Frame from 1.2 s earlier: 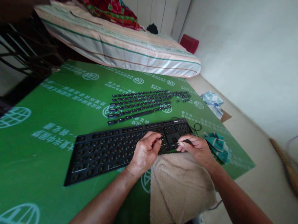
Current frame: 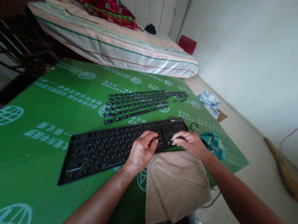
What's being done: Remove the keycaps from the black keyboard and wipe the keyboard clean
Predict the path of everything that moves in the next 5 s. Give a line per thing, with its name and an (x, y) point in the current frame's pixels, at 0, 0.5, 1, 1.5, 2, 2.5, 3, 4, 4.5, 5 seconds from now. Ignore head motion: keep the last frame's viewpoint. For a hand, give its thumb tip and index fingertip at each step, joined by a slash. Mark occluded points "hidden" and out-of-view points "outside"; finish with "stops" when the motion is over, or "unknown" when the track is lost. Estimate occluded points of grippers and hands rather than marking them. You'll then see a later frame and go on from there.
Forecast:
wire keycap puller with black grip: (181, 138) (178, 168) (171, 172) (166, 176) (166, 176) (175, 165) (185, 138) (181, 138) stops
left hand: (157, 140)/(160, 137) (161, 143)/(163, 140) (165, 148)/(166, 145) (160, 150)/(163, 147) (166, 153)/(168, 156) (165, 153)/(166, 157) (164, 149)/(166, 151) stops
right hand: (174, 140)/(172, 141) (169, 161)/(173, 173) (161, 170)/(164, 183) (167, 180)/(160, 165) (170, 170)/(161, 163) (172, 165)/(165, 159) (176, 142)/(177, 140) (172, 141)/(172, 142) (172, 142)/(172, 146) (173, 142)/(171, 146)

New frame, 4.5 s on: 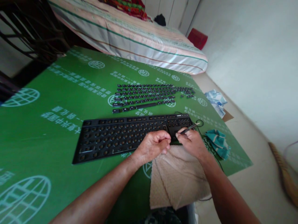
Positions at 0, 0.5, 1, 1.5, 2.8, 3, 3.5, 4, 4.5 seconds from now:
wire keycap puller with black grip: (186, 131) (185, 131) (186, 131) (188, 131) (190, 135) (193, 134) (193, 136) (192, 135) (191, 138)
left hand: (170, 142)/(171, 145) (169, 143)/(171, 145) (169, 142)/(172, 144) (170, 141)/(172, 143) (174, 139)/(173, 140) (173, 141)/(174, 138) (174, 142)/(174, 138) (174, 140)/(174, 141) (172, 138)/(174, 142)
right hand: (177, 136)/(176, 139) (178, 136)/(176, 140) (179, 135)/(176, 137) (178, 133)/(180, 141) (181, 134)/(182, 142) stops

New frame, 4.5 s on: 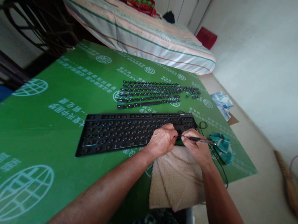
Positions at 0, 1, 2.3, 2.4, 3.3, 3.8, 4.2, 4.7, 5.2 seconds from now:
wire keycap puller with black grip: (194, 139) (194, 134) (191, 131) (191, 130) (189, 132) (191, 130) (190, 129) (190, 131) (188, 134)
right hand: (184, 138)/(185, 143) (182, 135)/(183, 136) (181, 134)/(181, 135) (182, 134)/(181, 135) (180, 136)/(178, 138) (183, 133)/(182, 134) (182, 132)/(182, 134) (182, 129)/(184, 130) (182, 131)/(183, 129)

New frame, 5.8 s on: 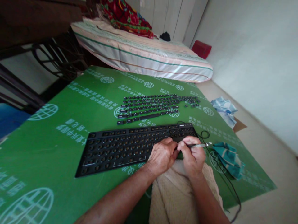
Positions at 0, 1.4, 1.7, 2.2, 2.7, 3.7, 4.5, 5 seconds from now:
wire keycap puller with black grip: (191, 146) (205, 145) (184, 147) (184, 145) (183, 143) (184, 111) (181, 108) (181, 108)
black square keycap: (176, 149) (173, 141) (174, 141) (175, 142) (174, 141) (182, 114) (178, 112) (178, 112)
left hand: (177, 149)/(177, 152) (174, 143)/(177, 142) (175, 145)/(176, 142) (175, 146)/(177, 144) (174, 144)/(177, 145) (172, 144)/(176, 142) (172, 145)/(176, 147) (172, 146)/(176, 147)
right hand: (183, 143)/(184, 141) (198, 142)/(192, 138) (177, 146)/(175, 140) (177, 146)/(174, 140) (176, 145)/(174, 140) (182, 115)/(183, 114) (178, 112)/(178, 111) (178, 113)/(178, 111)

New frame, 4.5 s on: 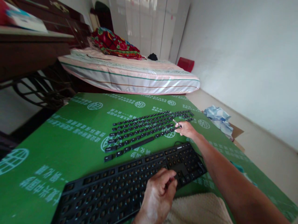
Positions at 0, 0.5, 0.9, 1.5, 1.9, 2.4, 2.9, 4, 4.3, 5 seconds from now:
wire keycap puller with black grip: (178, 126) (178, 125) (179, 125) (180, 125) (198, 135) (211, 166) (209, 172) (196, 174) (183, 173) (182, 173)
left hand: (175, 180)/(180, 182) (175, 181)/(180, 182) (176, 180)/(181, 181) (175, 181)/(181, 183) (175, 179)/(181, 176) (174, 176)/(179, 174) (175, 176)/(180, 175) (182, 182)/(182, 180) (187, 190)/(183, 201) (178, 178)/(180, 184)
right hand: (175, 131)/(175, 129) (176, 131)/(176, 129) (176, 131)/(176, 128) (177, 129)/(178, 129) (195, 129)/(192, 135) (196, 165)/(193, 165) (193, 174)/(194, 178) (194, 171)/(187, 168) (187, 166)/(183, 166) (210, 183)/(210, 183)

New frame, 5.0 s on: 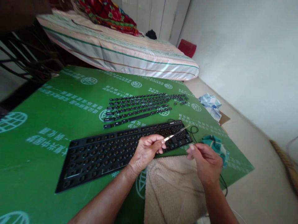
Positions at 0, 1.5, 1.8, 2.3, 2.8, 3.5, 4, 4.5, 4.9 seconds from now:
wire keycap puller with black grip: (169, 138) (181, 140) (183, 140) (183, 142) (185, 146) (184, 148) (186, 148) (186, 147) (191, 143)
left hand: (165, 141)/(166, 146) (166, 143)/(168, 140) (165, 143)/(168, 142) (165, 143)/(169, 142) (171, 150)/(171, 150) (173, 149)/(171, 153) (172, 148)/(172, 151) (169, 147)/(173, 148) (168, 144)/(172, 141)
right hand: (190, 145)/(190, 146) (173, 140)/(175, 141) (175, 141)/(176, 142) (174, 143)/(177, 144) (177, 144)/(179, 147) (177, 145)/(178, 149) (179, 143)/(180, 147) (178, 144)/(180, 144) (184, 140)/(183, 142)

